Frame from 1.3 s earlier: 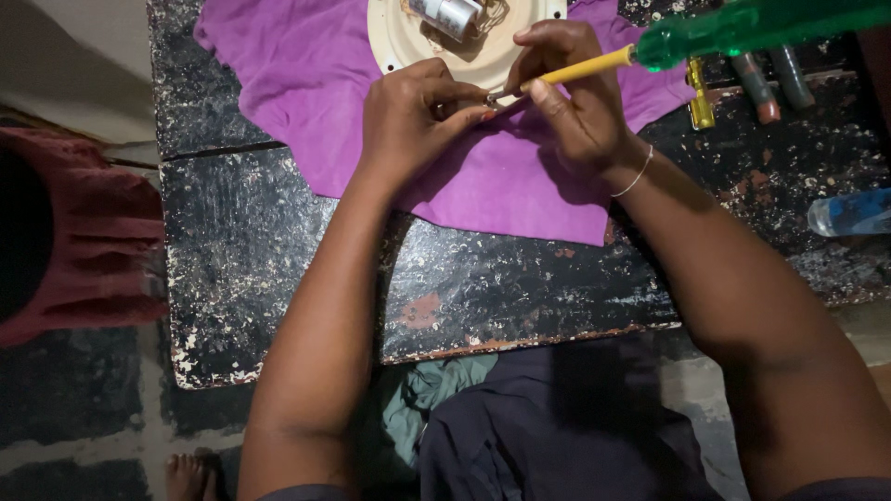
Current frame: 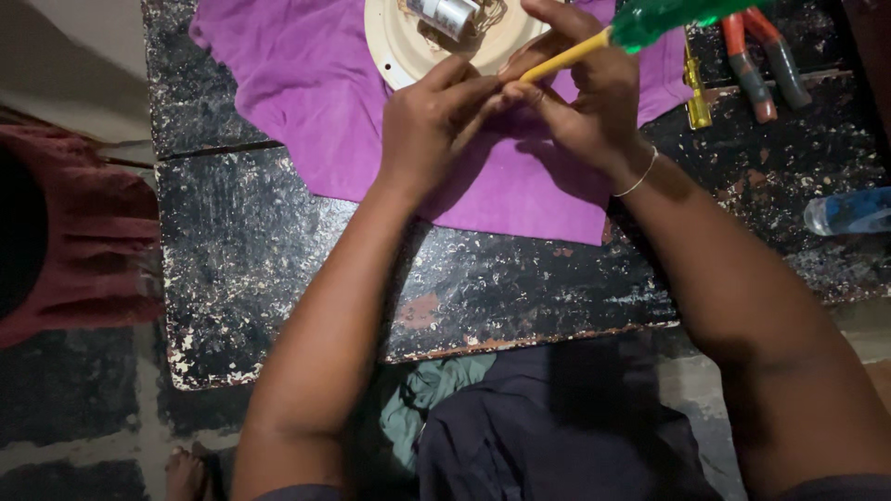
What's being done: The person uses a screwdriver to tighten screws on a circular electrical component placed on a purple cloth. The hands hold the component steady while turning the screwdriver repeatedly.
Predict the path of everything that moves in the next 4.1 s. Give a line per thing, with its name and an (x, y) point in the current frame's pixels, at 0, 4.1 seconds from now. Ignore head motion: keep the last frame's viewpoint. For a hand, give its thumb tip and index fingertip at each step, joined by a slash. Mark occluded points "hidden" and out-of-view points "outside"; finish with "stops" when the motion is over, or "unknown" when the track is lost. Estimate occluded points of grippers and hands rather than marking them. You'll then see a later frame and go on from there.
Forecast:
green-handled screwdriver with yellow shaft: (613, 36) (523, 63)
right hand: (512, 83)/(533, 8) outside

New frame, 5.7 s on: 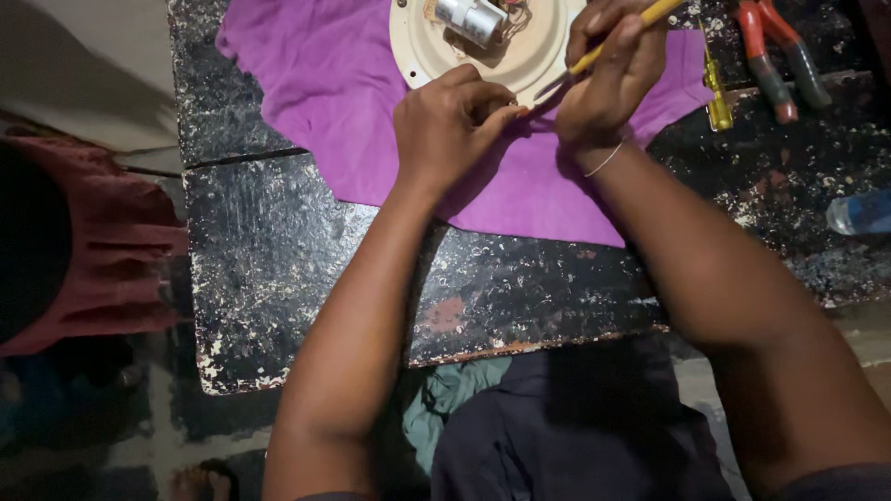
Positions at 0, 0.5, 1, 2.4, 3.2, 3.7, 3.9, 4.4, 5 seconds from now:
green-handled screwdriver with yellow shaft: (647, 17) (681, 9) (742, 34) (713, 46) (674, 56) (679, 46) (698, 52) (728, 48) (705, 25)
small metal screw: hidden hidden hidden (529, 88) (525, 81) (525, 81) (525, 81) (525, 81) (521, 72)
left hand: (520, 110)/(504, 98) (508, 109)/(509, 89) (516, 109)/(512, 96) (518, 113)/(508, 93) (432, 49)/(438, 48) (399, 35)/(381, 16) (438, 58)/(389, 19) (460, 60)/(395, 9) (518, 89)/(510, 72)
right hand: (629, 23)/(599, 24) (567, 14)/outside (627, 34)/(627, 32) (610, 55)/(613, 48) (565, 69)/(581, 60) (569, 61)/(585, 52) (585, 51)/(600, 44) (606, 45)/(626, 34) (588, 40)/(606, 27)

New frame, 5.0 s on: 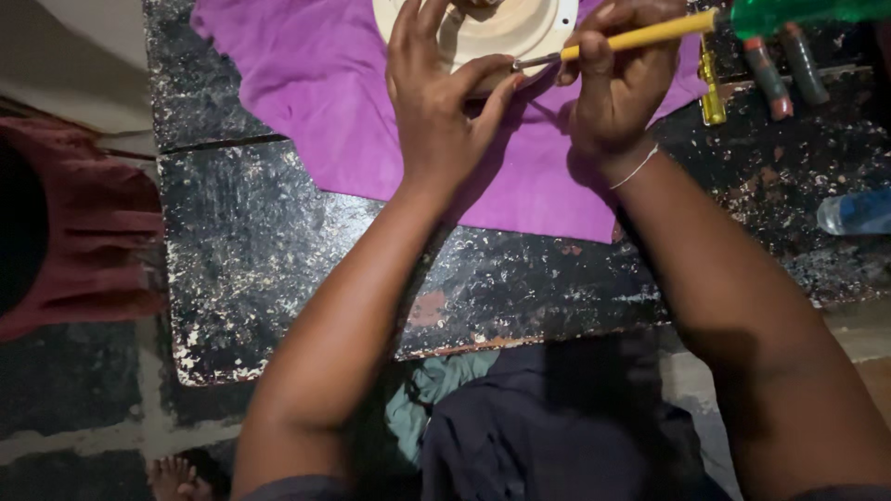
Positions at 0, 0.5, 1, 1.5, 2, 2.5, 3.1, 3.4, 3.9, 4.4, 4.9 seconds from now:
green-handled screwdriver with yellow shaft: (710, 21) (608, 11) (623, 12) (625, 12) (627, 12) (626, 9) (618, 8) (625, 8) (623, 12) (634, 15) (649, 18)
left hand: (513, 84)/(505, 65) (512, 84)/(504, 64) (485, 79)/(496, 61) (504, 114)/(499, 69) (501, 100)/(509, 76) (488, 84)/(488, 69) (521, 85)/(507, 57) (515, 86)/(506, 68) (510, 100)/(501, 81) stops
right hand: (587, 34)/(606, 20) (542, 34)/(549, 44) (559, 32)/(572, 13) (556, 30)/(566, 25) (571, 28)/(584, 4) (577, 16)/(589, 11) (572, 18)/(586, 11) (582, 14)/(596, 4) (578, 26)/(590, 18) (559, 44)/(563, 21) (557, 47)/(568, 14)

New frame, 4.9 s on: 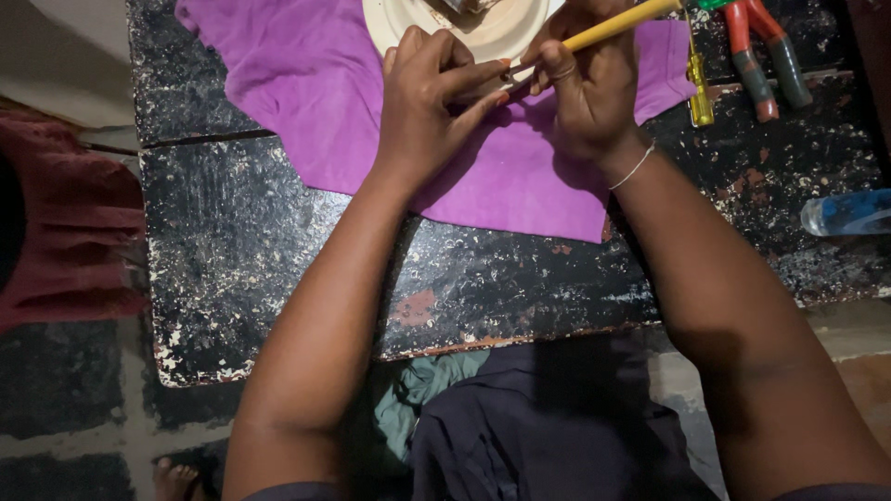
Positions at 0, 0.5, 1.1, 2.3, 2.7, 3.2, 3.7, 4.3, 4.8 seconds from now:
green-handled screwdriver with yellow shaft: (638, 15) (615, 18) (614, 15) (581, 5) (587, 2) (573, 15) (598, 14) (614, 15) (600, 15)
left hand: (502, 102)/(503, 63) (506, 98)/(504, 62) (509, 99)/(504, 63) (497, 90)/(504, 73) (487, 89)/(500, 66) (491, 91)/(498, 73) (492, 93)/(502, 65) (501, 97)/(501, 67) (503, 90)/(500, 71)
right hand: (547, 42)/(558, 10) (547, 44)/(559, 17) (548, 36)/(559, 23) (530, 46)/(541, 22) (526, 56)/outside (517, 58)/(543, 27) (519, 60)/(541, 42) (532, 51)/(551, 33) (524, 50)/(548, 28)

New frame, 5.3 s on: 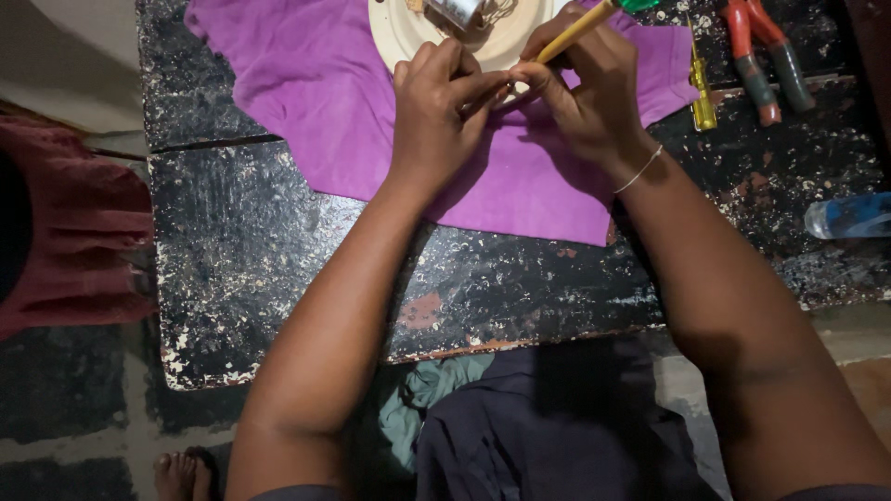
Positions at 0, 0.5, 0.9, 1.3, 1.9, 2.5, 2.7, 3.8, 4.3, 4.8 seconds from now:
green-handled screwdriver with yellow shaft: (593, 18) (618, 14) outside outside outside outside outside (608, 4) (612, 2) (640, 18)
round cream fan motor housing with capacitor: (468, 22) (468, 19) (467, 13) (467, 2) stops
right hand: (509, 69)/(531, 52) (519, 64)/(529, 76) (521, 46)/(524, 62) (509, 57)/(520, 67) (532, 46)/outside (529, 53)/outside (522, 58)/(538, 8) (516, 64)/(532, 21) (515, 64)/(538, 47) (526, 57)/(528, 57)

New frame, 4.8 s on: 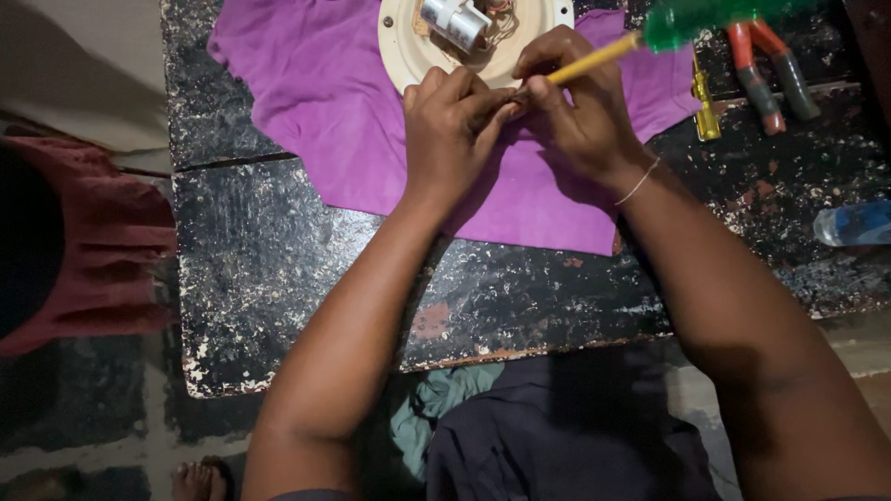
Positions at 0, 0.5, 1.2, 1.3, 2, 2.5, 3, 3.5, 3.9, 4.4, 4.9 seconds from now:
green-handled screwdriver with yellow shaft: (638, 40) (643, 21) (623, 27) (620, 28) (598, 32) (598, 32) (593, 34) (577, 36) (596, 36) (597, 34) (589, 36)
left hand: (517, 109)/(510, 94) (519, 112)/(506, 95) (515, 115)/(504, 96) (515, 113)/(504, 97) (516, 115)/(510, 97) (509, 107)/(511, 91) (505, 94)/(504, 78) (519, 113)/(508, 96) (514, 107)/(507, 92) (518, 114)/(509, 98) (517, 115)/(509, 97)
right hand: (528, 79)/(530, 78) (558, 57)/(580, 19) (537, 68)/(564, 17) (534, 70)/(560, 20) (519, 80)/(548, 58) (531, 77)/(526, 47) (525, 79)/(537, 54) (531, 58)/(547, 51) (533, 71)/(528, 64) (558, 54)/(546, 55) (538, 68)/(535, 64)

